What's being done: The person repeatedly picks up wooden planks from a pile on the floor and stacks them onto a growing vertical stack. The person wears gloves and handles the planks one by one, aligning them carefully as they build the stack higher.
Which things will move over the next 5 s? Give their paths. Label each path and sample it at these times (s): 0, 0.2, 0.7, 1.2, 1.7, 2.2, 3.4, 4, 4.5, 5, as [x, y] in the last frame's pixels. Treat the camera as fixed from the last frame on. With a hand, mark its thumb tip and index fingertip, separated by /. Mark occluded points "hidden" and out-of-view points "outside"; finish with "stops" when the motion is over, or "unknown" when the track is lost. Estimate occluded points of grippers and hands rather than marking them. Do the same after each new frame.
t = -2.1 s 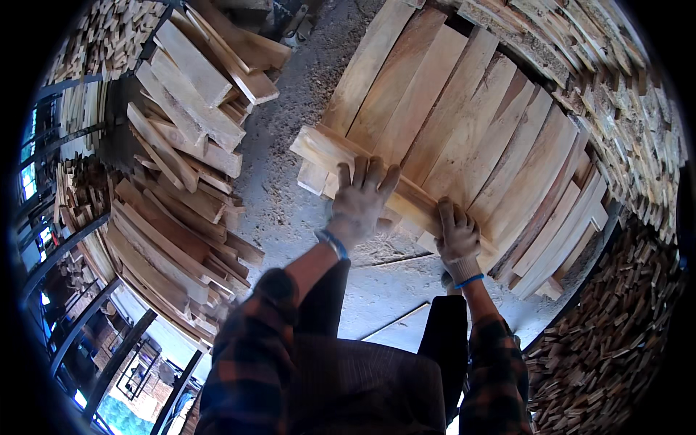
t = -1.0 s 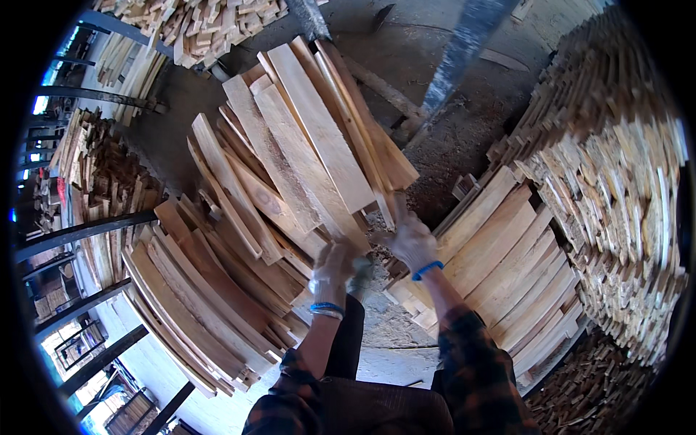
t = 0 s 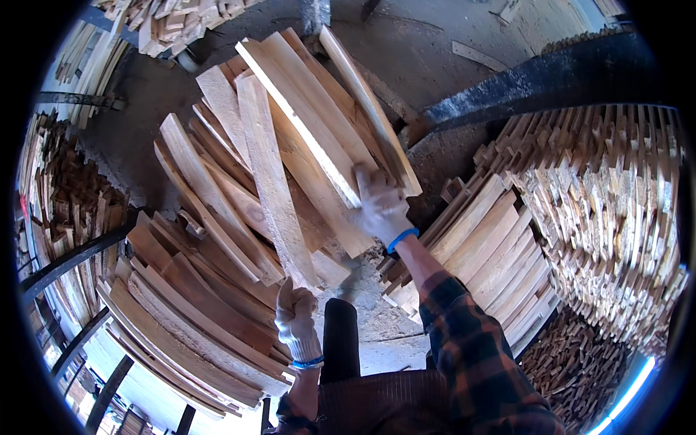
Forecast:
pale smooth planks: [318, 117] [337, 116] [324, 113] [422, 263] [506, 246] [495, 233] [510, 239] stops
long pale rough plank: [272, 179] [280, 172] [281, 193] [281, 193] [281, 193] [281, 193] [288, 163] [297, 153] [313, 144] [302, 154]
wide grey-streaked plank: [372, 109] [372, 109] [372, 109] [372, 109] [372, 109] [372, 109] [341, 131] [336, 121] [345, 129] [345, 129]
bundle of tan planks: hidden hidden hidden hidden hidden hidden hidden hidden [349, 134] [342, 147]
left hand: [304, 294]/[288, 277] [320, 292]/[308, 273] [347, 283]/[337, 267] [436, 276]/[426, 273] [486, 244]/[462, 222] [468, 195]/[463, 188] [310, 197]/[276, 195] [325, 192]/[289, 190] [308, 192]/[271, 188] [351, 209]/[298, 191]
right hand: [358, 206]/[368, 172] [385, 180]/[396, 170] [369, 197]/[386, 185] [446, 338]/[452, 304] [512, 273]/[526, 251] [510, 258]/[517, 239] [387, 222]/[391, 214] [342, 123]/[367, 106] [420, 145]/[417, 150] [406, 192]/[405, 188]

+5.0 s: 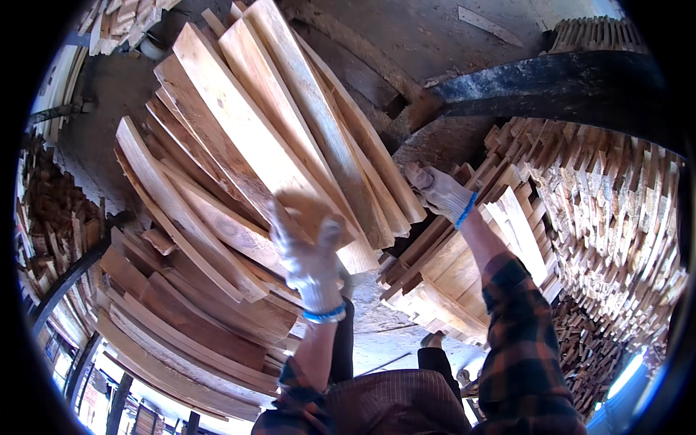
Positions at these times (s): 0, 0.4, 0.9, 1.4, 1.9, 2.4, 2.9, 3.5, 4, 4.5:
long pale rough plank: [274, 150] [266, 136] [217, 137] [248, 226] [261, 234] [475, 303] [490, 263] [518, 260] hidden hidden
wide grey-streaked plank: [321, 120] [321, 120] [284, 132] [314, 235] [346, 261] [519, 330] hidden hidden hidden hidden
bundle of tan planks: [326, 136] [313, 134] [267, 151] [294, 233] [315, 248] [493, 314] [502, 296] [506, 297] [512, 297] [536, 333]
wide yellowish plank: hidden hidden hidden hidden hidden hidden hidden [507, 299] [508, 292] [528, 332]
smooth light plank: hidden hidden hidden hidden hidden hidden [477, 289] [489, 297] [511, 310] [511, 310]
left hand: [341, 217]/[273, 200] [334, 229]/[302, 217] [224, 221]/[230, 203] [280, 309]/[256, 286] [259, 293]/[253, 263] [452, 386]/[424, 346] [475, 303]/[463, 277] [488, 305]/[490, 282] [507, 332]/[513, 310] [509, 363]/[525, 348]
right hand: [408, 182]/[407, 177] [401, 170]/[392, 178] [319, 137]/[317, 133] [346, 256]/[353, 233] [349, 258]/[336, 250] [474, 355]/[469, 335] [502, 319]/[513, 305] [494, 323]/[513, 302] [492, 305]/[486, 294] [521, 356]/[509, 340]

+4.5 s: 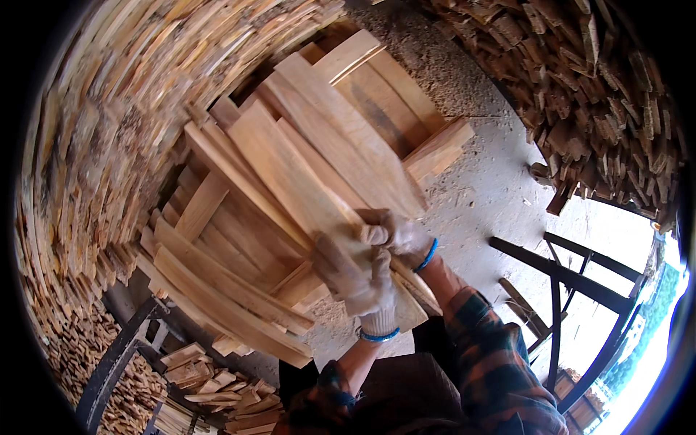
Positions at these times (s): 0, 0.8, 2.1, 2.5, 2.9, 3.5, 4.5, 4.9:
bundle of tan planks: [299, 196] [397, 105] hidden hidden hidden hidden hidden hidden
wide yellowish plank: [310, 201] [434, 104] [419, 101] [425, 101] [425, 101] [425, 101] [408, 80] [391, 99]
orange bark-edged plank: hidden [370, 104] [373, 128] [359, 160] [338, 155] [396, 86] [369, 108] [369, 108]
pinkish bark-edged plank: hidden [424, 97] [424, 97] [398, 96] [379, 99] [373, 105] hidden hidden
left hand: [382, 253]/[323, 236] [400, 130]/[366, 114] [385, 128]/[359, 112] [343, 167]/[343, 158] [345, 181]/[327, 168] [372, 153]/[357, 140] [318, 185]/[286, 167] [312, 192]/[287, 175]
right hand: [357, 236]/[347, 221] [430, 127]/[436, 91] [431, 110]/[435, 91] [419, 148]/[414, 120] [392, 138]/[395, 112] [409, 124]/[415, 94] [393, 106]/[394, 94] [418, 114]/[412, 103]

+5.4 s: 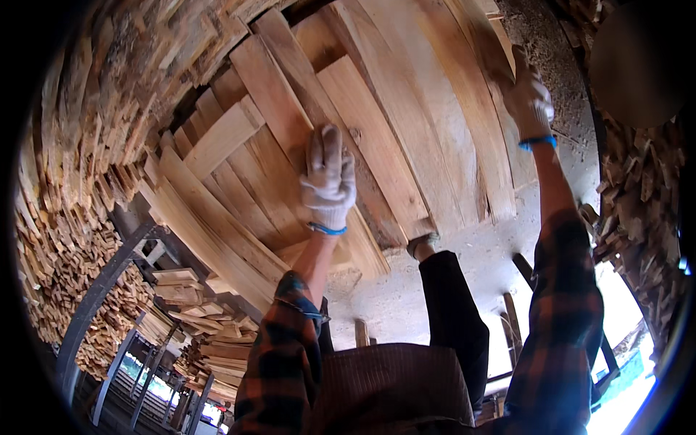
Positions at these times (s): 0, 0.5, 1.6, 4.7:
wide reddish plank: [302, 147] [314, 123] [287, 173] [321, 184]
smooth light plank: hidden [219, 257] [220, 257] [345, 164]
reddish-brown rough plank: hidden [237, 228] [237, 228] [228, 244]
left hand: [345, 158]/[330, 130] [310, 304]/[301, 280] [236, 261]/[210, 253] [220, 242]/[198, 245]
right hand: [501, 79]/[504, 62] [317, 185]/[340, 137] [251, 229]/[258, 189] [359, 177]/[334, 134]

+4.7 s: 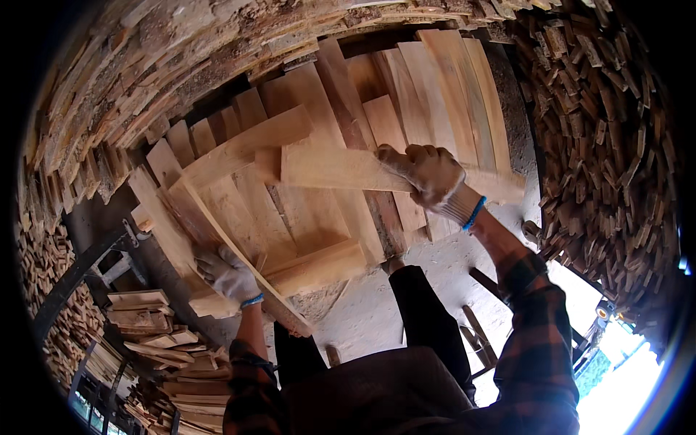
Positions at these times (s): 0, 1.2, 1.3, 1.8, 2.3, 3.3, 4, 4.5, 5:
smooth light plank: [391, 172] [400, 108] [413, 104] [404, 105] stops
reddish-brown rough plank: [234, 250] [230, 258] [228, 246] [238, 253] [212, 236] [441, 214] [450, 212] [445, 213] [364, 259]
pale wavy-edged plank: [165, 223] [165, 223] [165, 223] [203, 231] [201, 244] [199, 255] [199, 255] [199, 255] [191, 251]
left hand: [223, 248]/[193, 251] [227, 257]/[199, 262] [231, 247]/[202, 253] [225, 255]/[221, 254] [215, 255]/[215, 248] [317, 280]/[304, 240] [312, 278]/[294, 243] [323, 276]/[300, 246] [225, 255]/[189, 261]
right hand: [396, 184]/[384, 148] [415, 126]/[403, 96] [405, 149]/[406, 111] [235, 262]/[239, 203] [211, 234]/[218, 173] [450, 220]/[429, 198] [419, 222]/[402, 209] [415, 228]/[401, 213] [305, 270]/[283, 249]

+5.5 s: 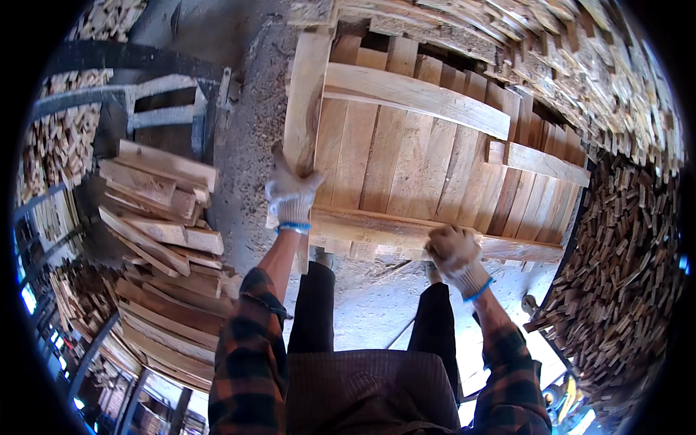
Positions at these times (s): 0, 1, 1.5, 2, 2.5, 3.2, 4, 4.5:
plank with dark round knot: hidden [177, 222] [177, 222] [157, 273] [166, 236] [163, 234] [145, 232] [145, 225]
small wooden wedge scrap: hidden hidden hidden hidden [177, 225] [167, 113] [170, 125] [170, 125]
bundle of mixed planks: hidden [158, 177] [158, 177] [158, 177] [158, 177] [158, 177] [160, 209] [155, 209]
left hand: [320, 169]/[280, 143] [188, 286]/[174, 295] [132, 262]/[127, 264] [167, 296]/[153, 294] [182, 273]/[183, 284] [156, 234]/[151, 258] [147, 234]/[140, 242] [143, 225]/[136, 241]
right hand: [433, 253]/[436, 251] [318, 254]/[299, 222] [151, 238]/[152, 223] [154, 288]/[153, 263] [198, 222]/[197, 212] [174, 150]/[186, 125] [161, 193]/[178, 185] [155, 194]/[173, 188]

